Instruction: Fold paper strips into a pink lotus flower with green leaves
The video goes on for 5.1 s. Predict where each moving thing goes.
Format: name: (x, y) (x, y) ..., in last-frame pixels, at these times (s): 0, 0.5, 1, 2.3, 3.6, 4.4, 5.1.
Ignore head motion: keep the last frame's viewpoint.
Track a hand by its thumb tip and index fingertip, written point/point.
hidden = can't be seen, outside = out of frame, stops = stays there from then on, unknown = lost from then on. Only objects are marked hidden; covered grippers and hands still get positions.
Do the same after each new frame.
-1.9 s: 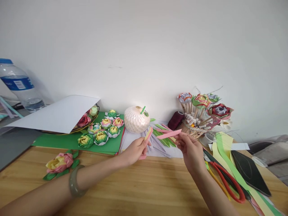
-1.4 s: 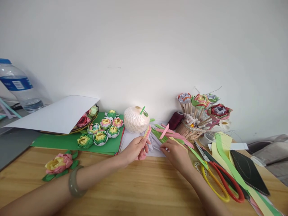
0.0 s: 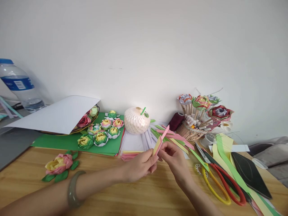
stack of folded yellow, pink and white paper strips: (157, 148) (155, 150) (154, 153) (158, 177) stops
stack of folded yellow, pink and white paper strips: (129, 157) (129, 157) (129, 157) (153, 154) (145, 136) (146, 145) (148, 147)
left hand: (161, 154)/(158, 163) (162, 151)/(159, 163) (161, 151)/(156, 162) (157, 156)/(151, 152) (149, 133)/(149, 140) (151, 138)/(155, 140) (151, 139)/(155, 139)
right hand: (157, 149)/(160, 153) (146, 171)/(159, 133) (146, 171)/(154, 133) (155, 151)/(156, 155) (163, 143)/(163, 147) (151, 149)/(151, 156) (149, 150)/(152, 158)

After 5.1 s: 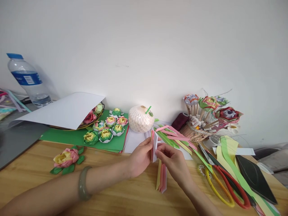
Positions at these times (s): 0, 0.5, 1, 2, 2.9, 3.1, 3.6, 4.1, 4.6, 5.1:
stack of folded yellow, pink and white paper strips: (153, 146) (155, 148) (154, 149) (158, 151) (143, 161) (144, 165) (141, 165) stops
stack of folded yellow, pink and white paper strips: hidden hidden hidden hidden hidden hidden (188, 144) (171, 126) (166, 126) (164, 124)
left hand: (157, 138)/(160, 138) (159, 139)/(163, 140) (161, 142)/(166, 146) (161, 156)/(162, 153) (138, 162)/(141, 164) (140, 166)/(140, 169) (159, 139)/(158, 144) (174, 129)/(175, 132) (170, 124)/(172, 127) (169, 123)/(170, 125)
right hand: (154, 149)/(156, 157) (157, 148)/(160, 156) (155, 151)/(160, 158) (167, 149)/(162, 150) (187, 140)/(181, 140) (190, 140)/(186, 143) (191, 146)/(193, 151) (177, 129)/(175, 137) (169, 130)/(166, 133) (176, 128)/(173, 131)

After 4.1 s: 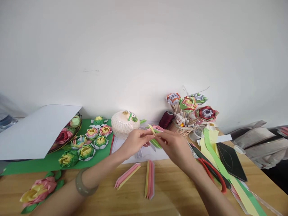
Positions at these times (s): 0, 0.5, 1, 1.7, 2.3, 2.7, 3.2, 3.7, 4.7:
stack of folded yellow, pink and white paper strips: (153, 131) (148, 133) (145, 132) (145, 134) (143, 131) (143, 131) (144, 132) (146, 136) (146, 139)
left hand: (155, 136)/(157, 137) (150, 132)/(153, 133) (149, 131)/(151, 131) (149, 131)/(150, 133) (147, 129)/(150, 133) (148, 129)/(150, 132) (147, 130)/(150, 133) (151, 135)/(153, 137) (152, 136)/(154, 140)
right hand: (158, 135)/(158, 141) (151, 137)/(149, 139) (157, 134)/(156, 136) (161, 136)/(161, 141) (149, 137)/(143, 136) (162, 135)/(160, 139) (163, 142)/(168, 148) (158, 134)/(159, 140) (149, 141)/(141, 132)

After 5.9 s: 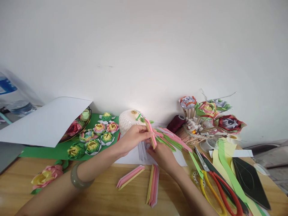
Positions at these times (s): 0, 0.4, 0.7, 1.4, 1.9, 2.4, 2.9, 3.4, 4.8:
stack of folded yellow, pink and white paper strips: (151, 134) (151, 134) (151, 134) (151, 133) (152, 133) (151, 133) (156, 148) (154, 145) (158, 141)
left hand: (156, 133)/(158, 138) (157, 133)/(160, 136) (156, 133)/(160, 136) (156, 132)/(159, 134) (157, 131)/(161, 133) (157, 132)/(162, 132) (161, 141)/(163, 144) (160, 139)/(162, 142) (133, 177)/(133, 171)

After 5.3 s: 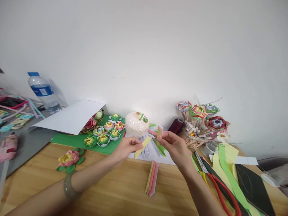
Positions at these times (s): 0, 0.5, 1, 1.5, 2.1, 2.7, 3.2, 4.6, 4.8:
stack of folded yellow, pink and white paper strips: (142, 148) (157, 133) (158, 132) (155, 133) (150, 135) (147, 137) (146, 139) (143, 137) (141, 135)
stack of folded yellow, pink and white paper strips: (160, 134) (160, 135) (160, 134) (160, 135) (153, 138) (151, 141) (151, 143) (148, 141) (146, 139)
left hand: (144, 146)/(142, 148) (157, 132)/(156, 132) (159, 131)/(157, 130) (158, 133)/(154, 135) (157, 129)/(164, 136) (157, 133)/(157, 138) (157, 137)/(157, 139) (158, 133)/(153, 139) (156, 130)/(149, 137)
right hand: (156, 137)/(158, 140) (158, 136)/(159, 138) (157, 136)/(159, 138) (156, 139)/(157, 139) (151, 138)/(151, 138) (145, 159)/(153, 125) (145, 166)/(155, 124) (145, 155)/(155, 122) (159, 144)/(161, 149)

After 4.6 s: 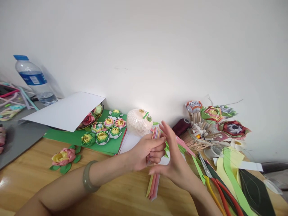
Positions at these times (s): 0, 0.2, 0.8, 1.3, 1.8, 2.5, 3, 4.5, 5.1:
stack of folded yellow, pink and white paper strips: (153, 184) (153, 184) (151, 179) (161, 140) (164, 129) (164, 132) (164, 133) (171, 141) (169, 141)
stack of folded yellow, pink and white paper strips: (153, 145) (150, 142) (148, 141) (147, 139) (153, 129) (152, 133) (154, 133) (158, 139) (160, 141)
stack of folded yellow, pink and white paper strips: (154, 145) (152, 142) (150, 141) (149, 139) (154, 129) (154, 133) (155, 133) (159, 139) (162, 142)
left hand: (168, 137)/(161, 143) (164, 133)/(156, 140) (160, 137)/(156, 143) (166, 141)/(162, 145) (170, 128)/(163, 137) (168, 129)/(168, 134) (171, 132)/(165, 140) (173, 134)/(180, 133) (182, 162)/(186, 145)
right hand: (150, 161)/(164, 124) (166, 148)/(167, 153) (156, 180)/(155, 186) (160, 147)/(157, 151) (162, 139)/(166, 126) (156, 149)/(169, 117) (155, 144)/(164, 117) (173, 134)/(166, 140) (165, 138)/(161, 144)

